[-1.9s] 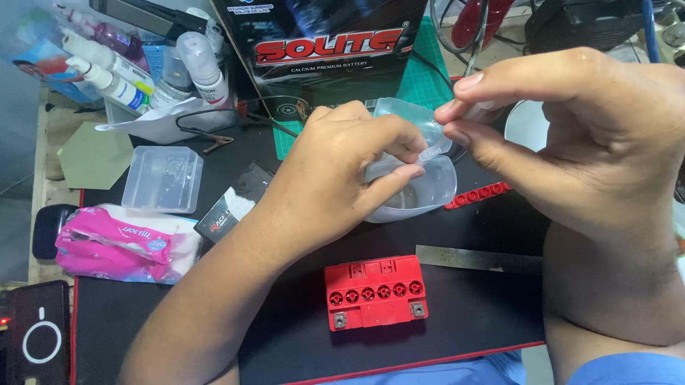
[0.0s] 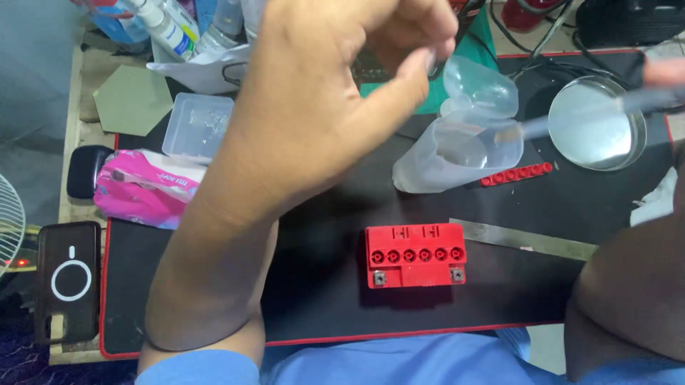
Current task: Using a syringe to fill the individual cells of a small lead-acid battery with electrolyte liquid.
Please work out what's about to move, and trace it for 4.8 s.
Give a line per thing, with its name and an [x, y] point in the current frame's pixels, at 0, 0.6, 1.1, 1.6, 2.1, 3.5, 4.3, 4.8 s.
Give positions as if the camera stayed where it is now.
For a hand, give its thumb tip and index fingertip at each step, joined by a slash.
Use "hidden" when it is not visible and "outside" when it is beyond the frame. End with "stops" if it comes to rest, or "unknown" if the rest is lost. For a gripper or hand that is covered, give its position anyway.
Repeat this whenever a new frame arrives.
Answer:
clear plastic syringe: hidden [429, 237] [400, 244] [393, 253] [398, 252] [386, 259] [380, 258] [376, 257]
left hand: [415, 58]/[450, 41] [397, 72]/[440, 58] [400, 88]/[437, 80] [391, 106]/[424, 103] [402, 109]/[435, 109] [416, 134]/[438, 145] [419, 134]/[444, 145] [424, 134]/[447, 141]

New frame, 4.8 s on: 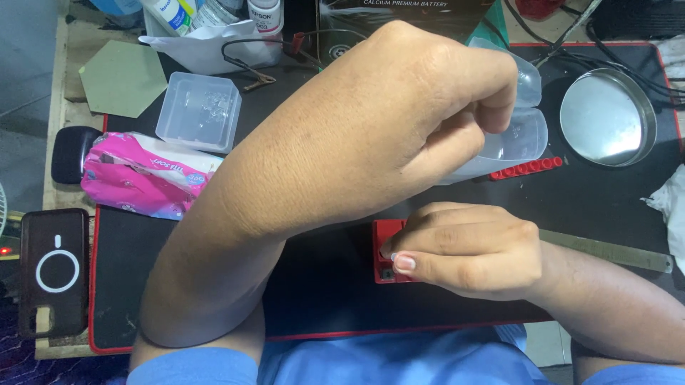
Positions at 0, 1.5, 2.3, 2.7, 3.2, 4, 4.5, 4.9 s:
clear plastic syringe: [395, 257] [571, 100] [551, 94] [535, 105] [532, 104] [532, 99] [532, 102] [532, 108]
left hand: [463, 124]/[488, 133] [566, 141]/[583, 85] [539, 110]/[574, 68] [523, 109]/[547, 82] [528, 109]/[535, 93] [523, 112]/[525, 92] [520, 121]/[520, 100] [515, 125]/[521, 105]
right hand: [401, 269]/[400, 258] [607, 95]/[655, 78] [531, 95]/[551, 81] [529, 104]/[541, 99] [531, 94]/[548, 100] [538, 89]/[565, 88] [553, 83]/[573, 90] [572, 81]/[602, 90]

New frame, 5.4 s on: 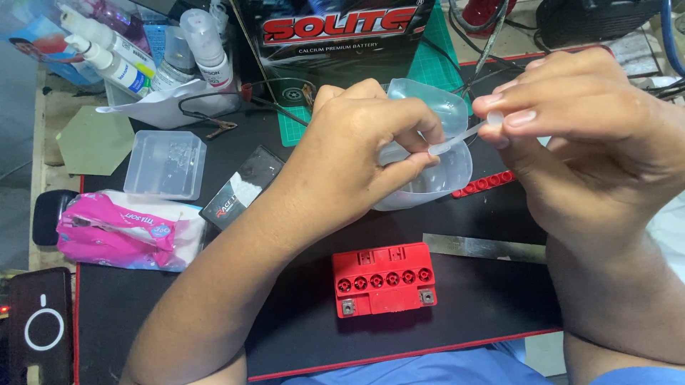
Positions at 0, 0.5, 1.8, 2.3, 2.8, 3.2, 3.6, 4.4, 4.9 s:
clear plastic syringe: [441, 148] [440, 146] [436, 131] [437, 130] [435, 129] [446, 124] [450, 127] [530, 214] [406, 260]
left hand: [434, 160]/[435, 146] [433, 158]/[431, 147] [435, 141]/[432, 134] [432, 145]/[431, 131] [434, 144]/[423, 119] [445, 157]/[416, 122] [379, 281]/[386, 238] [364, 325]/[342, 229] [364, 319]/[358, 244]
right hand: [487, 121]/[515, 130] [501, 122]/[524, 113] [450, 132]/[487, 74] [443, 134]/[487, 61] [432, 143]/[488, 54] [446, 130]/[541, 26] [438, 129]/[535, 24] [599, 215]/[580, 186] [413, 277]/[466, 210]

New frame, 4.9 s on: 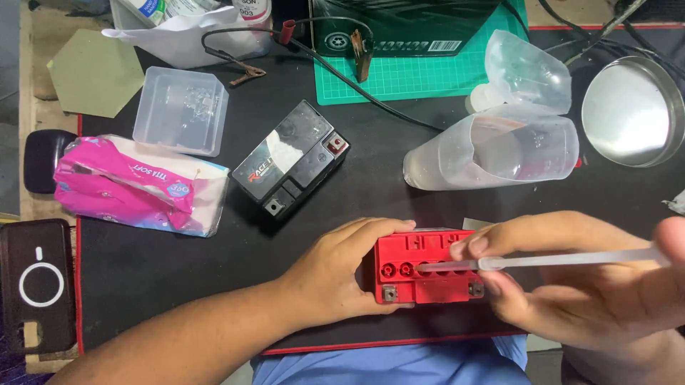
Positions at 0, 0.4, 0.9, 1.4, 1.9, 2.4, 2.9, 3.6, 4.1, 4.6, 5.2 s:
clear plastic syringe: [503, 262] [473, 273] [463, 287] [461, 292] [453, 295] [449, 291] [441, 290] [425, 287] [549, 262] [634, 179] [628, 115]
left hand: [407, 309]/[408, 227] [410, 307]/[408, 230] [405, 306]/[409, 230] [408, 309]/[409, 231] [408, 309]/[408, 231] [408, 309]/[407, 231] [406, 308]/[407, 231] [402, 305]/[407, 232] [419, 346]/[414, 226] [545, 267]/[565, 232] [656, 158]/[648, 106]
right hand: [487, 275]/[656, 220] [575, 259]/[464, 267] [531, 297]/[444, 293] [488, 302]/[458, 300] [460, 303]/[535, 322] [460, 302]/[505, 308] [463, 309]/[478, 302] [444, 302]/[449, 291] [587, 271]/[647, 263] outside [646, 116]/outside

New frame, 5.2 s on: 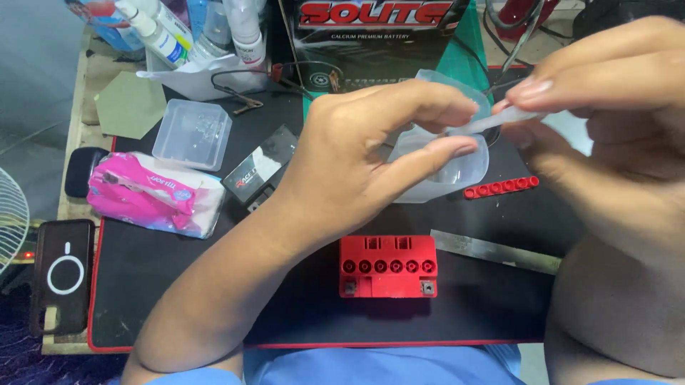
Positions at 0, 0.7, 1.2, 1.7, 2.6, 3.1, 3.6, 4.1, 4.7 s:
clear plastic syringe: [484, 124] [441, 124] [438, 120] [441, 118] [452, 118] [454, 120] [455, 121] [453, 121] [449, 118]
left hand: [471, 147]/[466, 113] [431, 131]/[445, 49] [436, 127]/[446, 65] [442, 128]/[446, 71] [447, 134]/[449, 89] [447, 135]/[447, 103] [447, 139]/[447, 107] [447, 138]/[448, 101] [447, 134]/[453, 88]
right hand: [500, 125]/[531, 98] [449, 113]/[447, 106] [445, 112]/[443, 104] [446, 103]/[457, 106] [493, 82]/[521, 95] [504, 87]/[540, 100] [503, 89]/[543, 98] [493, 96]/[542, 59] [455, 123]/[509, 44]

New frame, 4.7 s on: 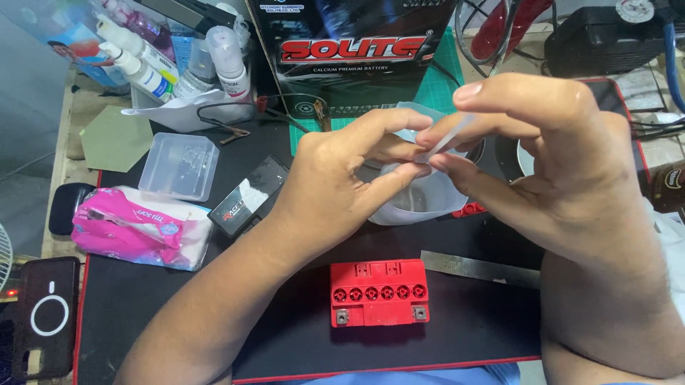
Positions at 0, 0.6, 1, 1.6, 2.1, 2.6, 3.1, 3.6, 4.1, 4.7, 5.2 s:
clear plastic syringe: [426, 157] [424, 158] [424, 156] [422, 159] [423, 151] [462, 137] [346, 316] [322, 305] [328, 312] [311, 311] [307, 311]
left hand: [426, 170]/[428, 128] [425, 172]/[427, 126] [405, 160]/[425, 121] [405, 156]/[425, 122] [407, 145]/[420, 120] [390, 139]/[383, 128] [297, 121]/[280, 140] [343, 193]/[330, 196] [311, 252]/[315, 260] [319, 291]/[319, 286] [326, 304]/[317, 298]
right hand: [432, 162]/[475, 94] [424, 154]/[429, 148] [430, 158]/[472, 97] [428, 167]/[462, 104] [404, 157]/[454, 77] [457, 142]/[520, 79] [377, 329]/[344, 320] [334, 317]/[320, 307] [336, 331]/[333, 317] [342, 319]/[312, 300] [333, 313]/[303, 305]

